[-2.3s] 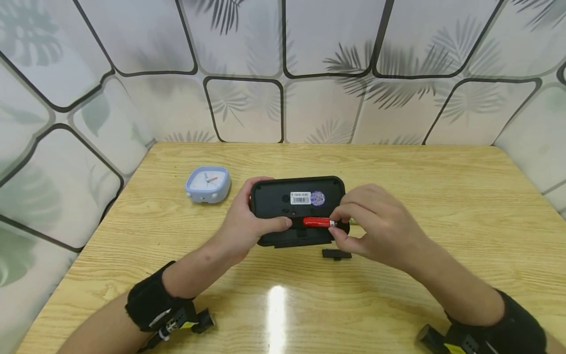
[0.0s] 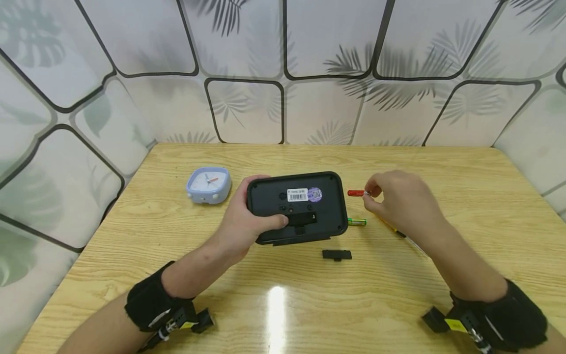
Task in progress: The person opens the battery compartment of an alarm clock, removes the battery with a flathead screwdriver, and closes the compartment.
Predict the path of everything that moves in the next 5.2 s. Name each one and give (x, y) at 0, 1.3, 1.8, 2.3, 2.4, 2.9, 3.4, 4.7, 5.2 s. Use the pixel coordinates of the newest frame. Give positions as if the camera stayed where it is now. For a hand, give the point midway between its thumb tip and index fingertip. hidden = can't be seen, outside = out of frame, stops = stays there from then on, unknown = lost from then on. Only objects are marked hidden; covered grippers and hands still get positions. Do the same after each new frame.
red battery: (358, 193) (358, 207) stops
black battery cover: (337, 255) (337, 255) (337, 255) (337, 255) (337, 255) (337, 255) (337, 255) (347, 268) (342, 278)
right hand: (368, 197) (368, 210) (369, 215) (369, 217) (369, 217) (368, 214) (348, 245) (354, 266) (348, 276)

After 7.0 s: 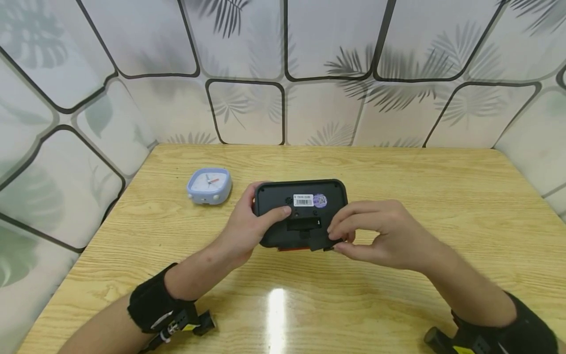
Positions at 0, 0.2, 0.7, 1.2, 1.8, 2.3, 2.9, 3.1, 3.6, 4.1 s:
black battery cover: (325, 239) (318, 238) (312, 234) (310, 231) (309, 233) (309, 229) (309, 231) (308, 232) (307, 230) (307, 224)
left hand: (282, 197) (282, 198) (285, 201) (286, 202) (288, 204) (286, 202) (287, 205) (286, 206) (289, 208) (289, 204)
right hand: (334, 246) (331, 244) (323, 242) (321, 238) (320, 233) (322, 230) (320, 235) (320, 236) (323, 233) (322, 226)

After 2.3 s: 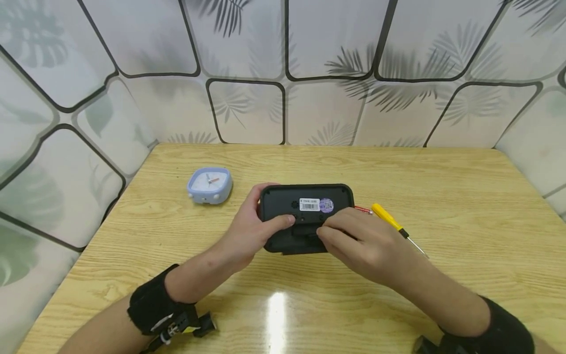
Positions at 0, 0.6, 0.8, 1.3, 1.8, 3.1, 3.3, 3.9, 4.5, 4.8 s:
right hand: (322, 231) (320, 235) (321, 237) (323, 233) (322, 227) (322, 207) stops

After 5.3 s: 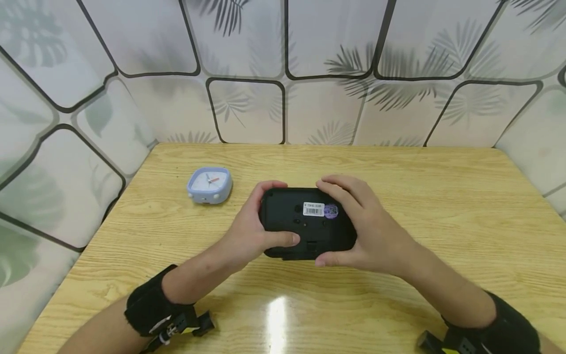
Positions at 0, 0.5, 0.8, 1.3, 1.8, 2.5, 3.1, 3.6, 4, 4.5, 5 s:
red alarm clock with black back: (310, 222) (310, 223) (311, 220) (312, 214) (315, 209) (323, 207) (332, 210) (332, 211) (336, 211) (331, 212) (321, 209)
left hand: (292, 211) (292, 211) (292, 205) (292, 194) (296, 208) (303, 216) (309, 229) (311, 231) (315, 232) (317, 232) (307, 225)
right hand: (316, 224) (313, 231) (316, 224) (320, 219) (327, 215) (326, 212) (331, 211) (330, 212) (330, 216) (322, 239) (320, 225)

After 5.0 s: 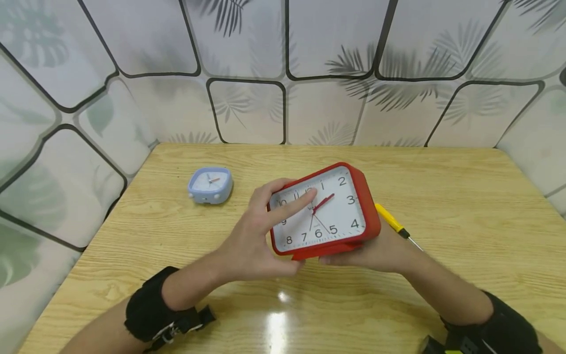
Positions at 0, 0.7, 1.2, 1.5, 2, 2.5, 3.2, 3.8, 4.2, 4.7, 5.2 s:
red alarm clock with black back: (321, 210) (311, 200) (306, 196) (295, 188) (290, 189) (289, 202) (290, 217) (289, 220) (290, 216) (287, 212) hidden
left hand: (307, 227) (297, 217) (293, 213) (281, 199) (276, 195) (279, 207) (280, 224) (280, 227) (289, 231) (296, 251) unknown
right hand: (320, 227) (332, 204) (333, 198) (331, 196) (325, 204) (322, 219) (322, 239) (322, 238) (322, 248) (323, 244) unknown

